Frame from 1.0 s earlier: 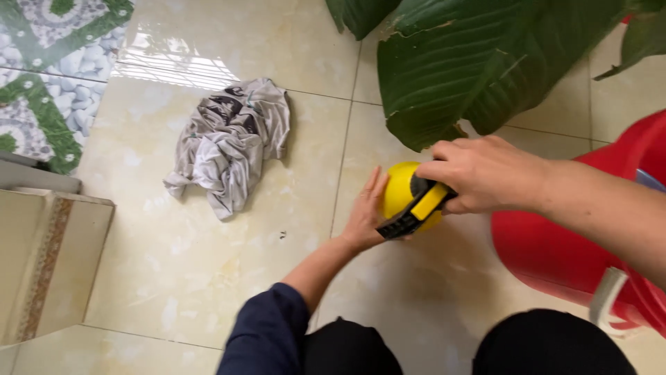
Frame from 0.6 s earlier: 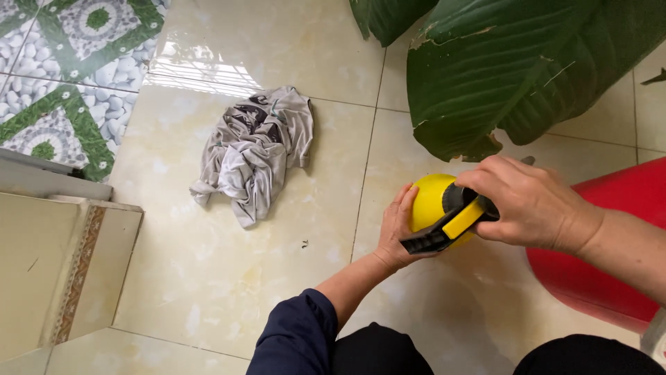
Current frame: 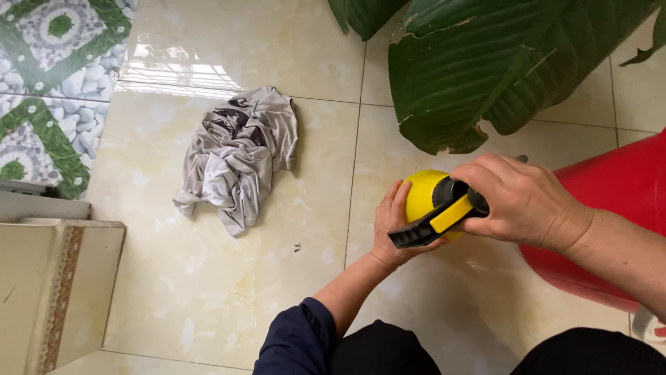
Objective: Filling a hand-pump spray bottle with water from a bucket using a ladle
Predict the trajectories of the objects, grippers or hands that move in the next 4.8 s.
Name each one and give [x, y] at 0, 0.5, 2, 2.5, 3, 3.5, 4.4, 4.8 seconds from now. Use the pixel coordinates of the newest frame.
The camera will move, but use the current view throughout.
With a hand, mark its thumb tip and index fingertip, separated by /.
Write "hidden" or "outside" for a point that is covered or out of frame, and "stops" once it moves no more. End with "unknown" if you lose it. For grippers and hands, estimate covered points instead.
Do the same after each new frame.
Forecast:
yellow hand-pump spray bottle with black top: [435, 205] [435, 205] [473, 225] [501, 220] [489, 217] [475, 219] [504, 223] [485, 214]
left hand: [447, 238]/[407, 184] [439, 242]/[401, 187] [534, 192]/[498, 185] [635, 149]/[591, 131] [550, 172]/[529, 153] [506, 196]/[483, 193] [567, 171]/[531, 153] [517, 178]/[493, 169]
right hand: [456, 216]/[456, 177] [464, 227]/[468, 158] [431, 243]/[438, 229] [424, 241]/[425, 225] [422, 236]/[419, 218] [421, 238]/[418, 222] [438, 240]/[434, 223] [429, 230]/[424, 214]

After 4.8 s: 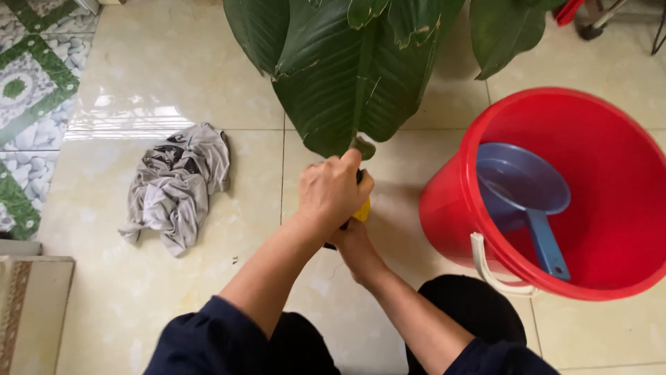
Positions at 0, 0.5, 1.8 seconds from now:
yellow hand-pump spray bottle with black top: [355, 207] [356, 209] [371, 213]
left hand: [365, 176]/[349, 171] [381, 152]/[362, 144] [276, 352]/[283, 365]
right hand: [315, 226]/[318, 215] [317, 235]/[317, 214] [407, 292]/[401, 276]

